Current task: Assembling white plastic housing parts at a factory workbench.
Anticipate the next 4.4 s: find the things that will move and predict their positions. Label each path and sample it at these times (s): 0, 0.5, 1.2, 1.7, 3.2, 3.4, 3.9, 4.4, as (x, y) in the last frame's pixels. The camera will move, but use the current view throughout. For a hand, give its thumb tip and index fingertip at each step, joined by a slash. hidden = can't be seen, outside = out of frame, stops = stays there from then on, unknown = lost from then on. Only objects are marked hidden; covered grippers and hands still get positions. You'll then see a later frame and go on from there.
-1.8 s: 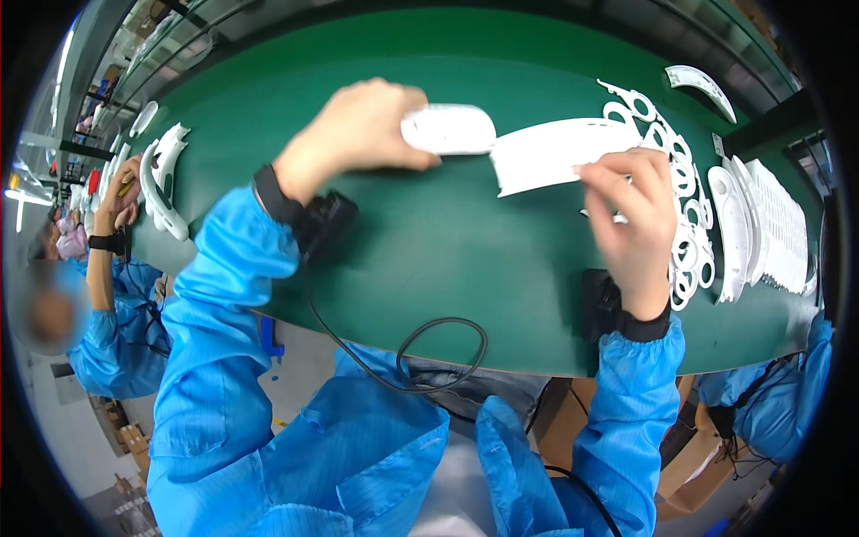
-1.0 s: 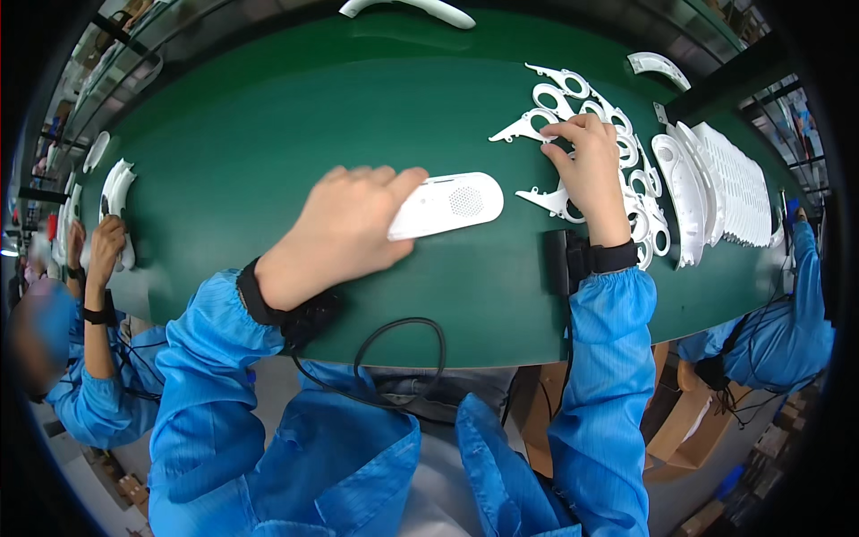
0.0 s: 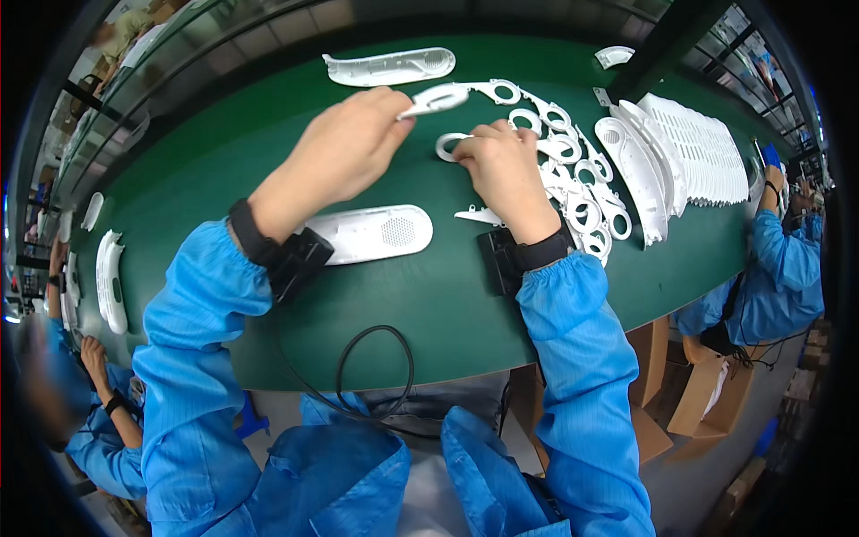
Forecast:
white curved housing shell: (356, 235) (356, 235) (356, 235) (356, 235) (371, 222) (380, 222) (335, 160) (350, 68)
white ring bracket: (435, 101) (324, 0) hidden hidden hidden hidden hidden hidden
white ring bracket: (456, 146) (343, 83) hidden hidden hidden hidden hidden hidden
white ring bracket: (495, 91) (495, 91) (493, 109) (471, 76) (402, 219) (414, 217) (362, 154) (371, 64)
left hand: (405, 117)/(404, 110) (331, 36)/(333, 51) unknown
right hand: (468, 158)/(461, 157) (446, 139)/(450, 95) (512, 124)/(509, 119) (488, 114)/(487, 103) (422, 255)/(425, 228) (439, 285)/(420, 232) (422, 200)/(408, 172) (416, 239)/(413, 235)

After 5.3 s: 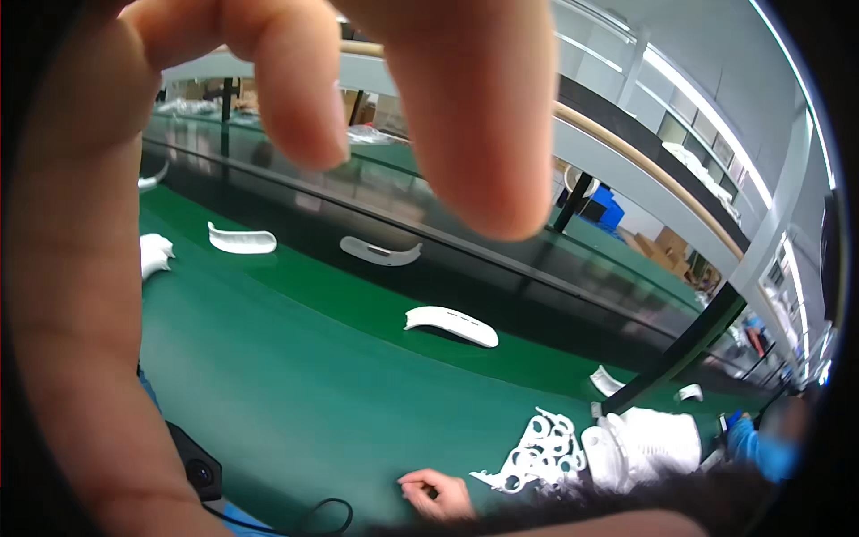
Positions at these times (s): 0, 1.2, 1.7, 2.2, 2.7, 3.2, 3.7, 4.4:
white curved housing shell: (380, 252) (392, 254) (331, 159) (390, 440) (353, 435) (353, 435) (353, 435) (360, 446)
white ring bracket: (498, 479) (487, 490) (482, 482) (462, 461) (447, 477) outside hidden hidden
white ring bracket: hidden hidden hidden hidden hidden (518, 474) (518, 474) (474, 471)
left hand: (180, 353)/(202, 174) (367, 267)/(369, 244) (310, 158)/(315, 150) (380, 457)/(445, 425) (409, 477)/(445, 453) outside (395, 205)/(421, 168) (375, 471)/(379, 433)
right hand: (402, 487)/(400, 481) (501, 495)/(505, 467) (490, 495)/(496, 467) (463, 463)/(459, 454) (449, 477)/(449, 467) (520, 444)/(512, 443) (535, 446)/(533, 434) (475, 473)/(485, 457)

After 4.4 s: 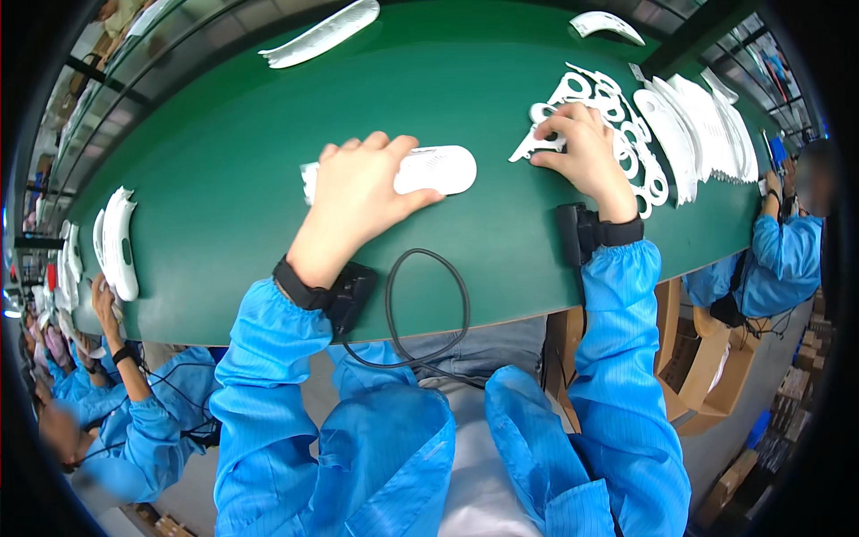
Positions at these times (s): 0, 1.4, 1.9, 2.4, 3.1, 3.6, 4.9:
white ring bracket: (540, 142) (438, 149) (433, 140) (442, 139) (454, 154) (451, 160) hidden
white ring bracket: hidden (529, 132) (529, 132) (529, 132) (529, 132) (529, 132) (547, 112)
white curved housing shell: (322, 36) (322, 36) (322, 36) (322, 36) (322, 36) (322, 36) (477, 15)
left hand: (427, 194)/(410, 146) (413, 174)/(421, 164) (419, 173)/(429, 161) (418, 162)/(424, 147) (403, 202)/(429, 162) (408, 188)/(425, 128) (443, 2)/(416, 13)
right hand: (537, 160)/(541, 138) (464, 186)/(453, 165) (472, 187)/(469, 172) (464, 177)/(460, 171) (477, 214)/(457, 168) (464, 210)/(449, 161) (557, 113)/(554, 114)

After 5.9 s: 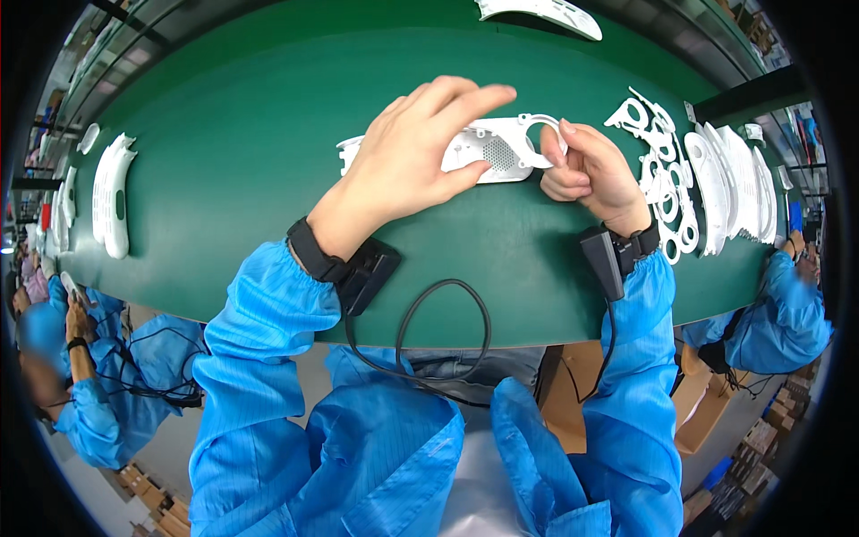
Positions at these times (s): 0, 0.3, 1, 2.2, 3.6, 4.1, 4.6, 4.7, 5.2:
white ring bracket: (526, 138) (522, 136) (500, 156) (497, 154) (494, 151) (492, 149) (488, 148) (486, 149) (479, 63)
white curved housing shell: (450, 152) (463, 153) (458, 153) (452, 149) (454, 149) (452, 149) (446, 146) (444, 147) (449, 61)
left hand: (477, 157)/(502, 99) (461, 148)/(492, 124) (464, 156)/(483, 140) (471, 184)/(484, 140) (451, 181)/(476, 138) (464, 175)/(480, 129) (458, 174)/(468, 136) (458, 176)/(469, 135) (445, 91)/(473, 17)
right hand: (561, 117)/(553, 163) (565, 119)/(530, 136) (508, 188)/(509, 160) (509, 181)/(507, 148) (512, 224)/(508, 167) (513, 212)/(514, 155) (510, 202)/(501, 143) (507, 195)/(500, 141) (644, 123)/(650, 96)

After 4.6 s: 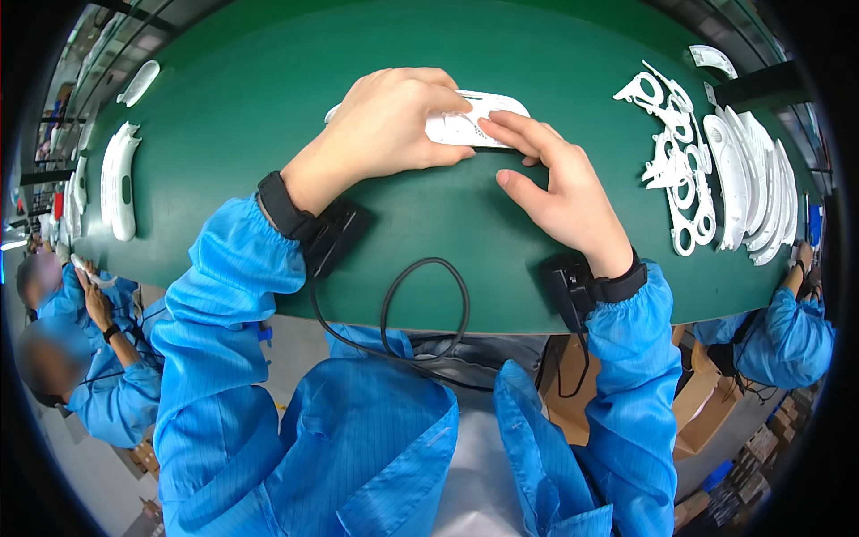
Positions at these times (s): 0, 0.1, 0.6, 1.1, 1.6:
white ring bracket: (481, 119) (478, 121) (469, 32) hidden hidden
white curved housing shell: (435, 118) (432, 119) (434, 31) outside outside
left hand: (451, 147)/(462, 107) (451, 149)/(462, 106) (438, 62)/outside outside (297, 85)/(283, 50)
right hand: (506, 177)/(496, 114) (503, 170)/(494, 111) (657, 97)/(664, 69) (653, 133)/(669, 99) (652, 111)/(676, 66)

